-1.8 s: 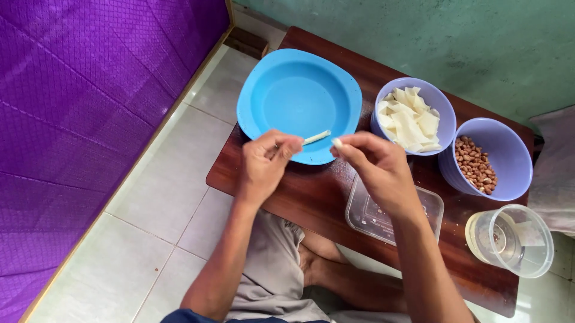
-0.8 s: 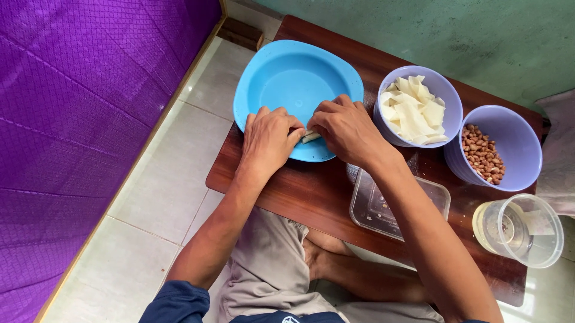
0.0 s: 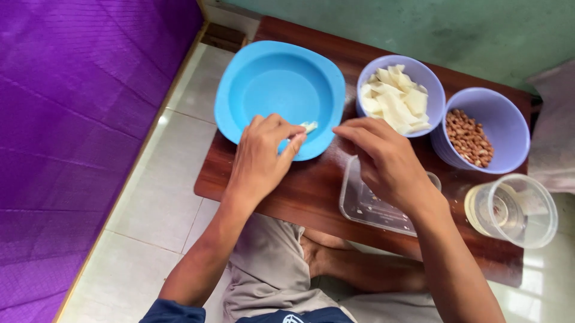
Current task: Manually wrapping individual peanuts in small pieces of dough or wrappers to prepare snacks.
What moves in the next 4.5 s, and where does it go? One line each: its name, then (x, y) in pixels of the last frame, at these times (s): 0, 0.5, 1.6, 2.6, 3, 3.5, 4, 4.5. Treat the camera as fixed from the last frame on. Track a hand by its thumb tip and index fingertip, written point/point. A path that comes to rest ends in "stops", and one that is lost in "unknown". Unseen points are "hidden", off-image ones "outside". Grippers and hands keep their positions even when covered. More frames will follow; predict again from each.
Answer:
clear rectangular plastic lid: (390, 196) (398, 200) (409, 206) (402, 198) stops
left hand: (302, 136)/(302, 134) (390, 219)/(373, 171) (411, 232)/(409, 181) (407, 232)/(402, 178) (386, 231)/(386, 167) (372, 232)/(367, 193) (381, 239)/(371, 204) (383, 237)/(381, 216)
right hand: (363, 142)/(335, 132) (411, 204)/(414, 183) (463, 213)/(478, 178) (448, 257)/(461, 218) (428, 247)/(433, 213) (419, 202)/(419, 177) (419, 202)/(417, 175) (436, 199)/(435, 174)

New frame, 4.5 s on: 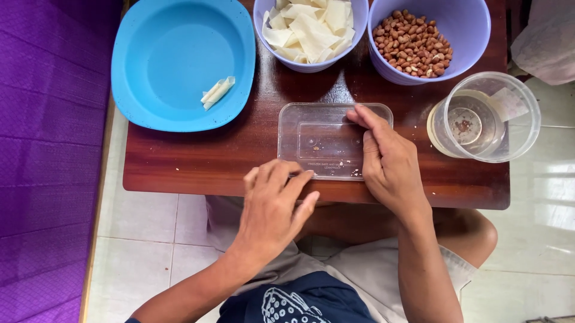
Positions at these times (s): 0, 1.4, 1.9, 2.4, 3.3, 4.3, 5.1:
thin white square wrapper: hidden hidden hidden hidden hidden (308, 26) (361, 86)
left hand: (315, 195)/(310, 172) (354, 203)/(354, 182) (318, 143)/(329, 130) (301, 135)/(306, 114) (301, 141)/(310, 115) outside (348, 86)/(357, 85)
right hand: (367, 136)/(358, 106) (426, 130)/(402, 89) (411, 130)/(391, 93) (344, 167)/(340, 140) (333, 153)/(332, 117) (329, 33)/(322, 25) (352, 103)/(369, 48)

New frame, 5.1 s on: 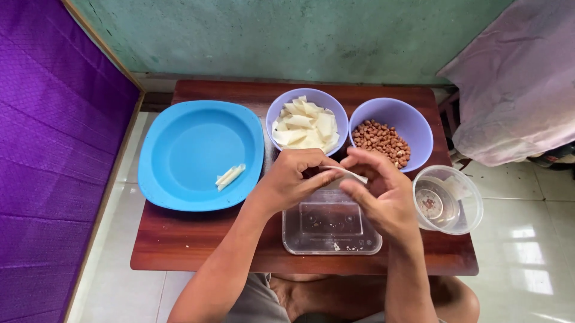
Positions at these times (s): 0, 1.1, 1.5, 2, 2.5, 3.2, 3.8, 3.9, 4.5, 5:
thin white square wrapper: (346, 173) (346, 176) (347, 176) (352, 168) (348, 175) (345, 179) (334, 179) (335, 179) (339, 181) (347, 183)
left hand: (337, 173)/(343, 173) (348, 170)/(348, 171) (346, 164)/(350, 166) (340, 163)/(345, 162) (348, 183)/(347, 168) (344, 174)/(349, 172) (337, 163)/(345, 159) (337, 164)/(346, 158) (340, 168)/(350, 167) (345, 175)/(347, 175)
right hand: (341, 185)/(349, 148) (375, 169)/(358, 169) (370, 166)/(356, 165) (363, 168)/(361, 162) (343, 175)/(350, 173) (352, 169)/(354, 167) (343, 175)/(346, 168) (342, 174)/(342, 173) (345, 172)/(346, 165) (353, 172)/(354, 170)

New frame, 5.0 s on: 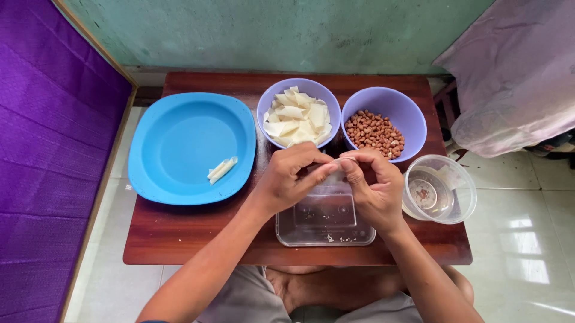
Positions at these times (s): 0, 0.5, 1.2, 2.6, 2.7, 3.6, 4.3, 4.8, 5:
thin white square wrapper: (335, 173) (323, 196) (317, 194) (324, 186) (326, 188) (318, 197) (319, 200) (319, 198) (324, 194)
left hand: (333, 165)/(335, 165) (328, 181)/(328, 179) (311, 179)/(322, 168) (313, 188)/(306, 169) (307, 184)/(302, 163) (315, 188)/(314, 201) (323, 195)/(320, 191) (314, 188)/(320, 192) (291, 185)/(320, 185)
right hand: (341, 161)/(343, 160) (338, 177)/(336, 166) (323, 186)/(329, 166) (330, 188)/(346, 166) (325, 194)/(345, 169) (326, 196)/(338, 178) (336, 191)/(341, 177) (332, 192)/(341, 175) (340, 191)/(354, 173)

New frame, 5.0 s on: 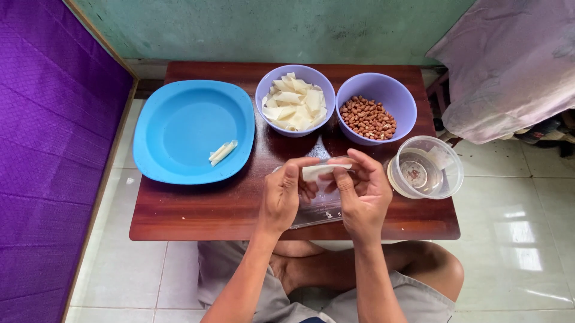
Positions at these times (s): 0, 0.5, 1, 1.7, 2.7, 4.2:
thin white square wrapper: (323, 171) (317, 175) (318, 172) (318, 181) (324, 185) (318, 194)
left hand: (292, 163)/(319, 164) (307, 166)/(318, 157) (329, 182)/(303, 133) (324, 172)/(315, 139) (331, 173)/(317, 137) (322, 174)/(330, 178)
right hand: (338, 168)/(352, 151) (352, 167)/(360, 150) (330, 175)/(347, 150) (335, 169)/(333, 151) (346, 170)/(344, 154) (326, 184)/(333, 158)

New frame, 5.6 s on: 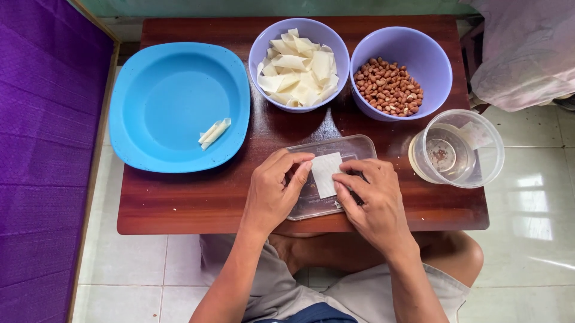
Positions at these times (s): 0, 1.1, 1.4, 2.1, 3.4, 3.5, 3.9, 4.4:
single reddish-brown peanut: hidden hidden hidden hidden (398, 117) (392, 136) (340, 195) hidden
left hand: (310, 164)/(315, 158) (352, 121)/(359, 111) (360, 124)/(367, 111) (370, 121)/(369, 111) (366, 143)/(375, 108) (365, 146)/(377, 104) (322, 209)/(323, 198) (324, 200)/(322, 197)
right hand: (336, 181)/(332, 178) (411, 129)/(400, 117) (374, 112)/(370, 92) (415, 95)/(407, 93) (407, 130)/(397, 116) (403, 146)/(395, 132) (341, 199)/(337, 195) (331, 195)/(327, 190)

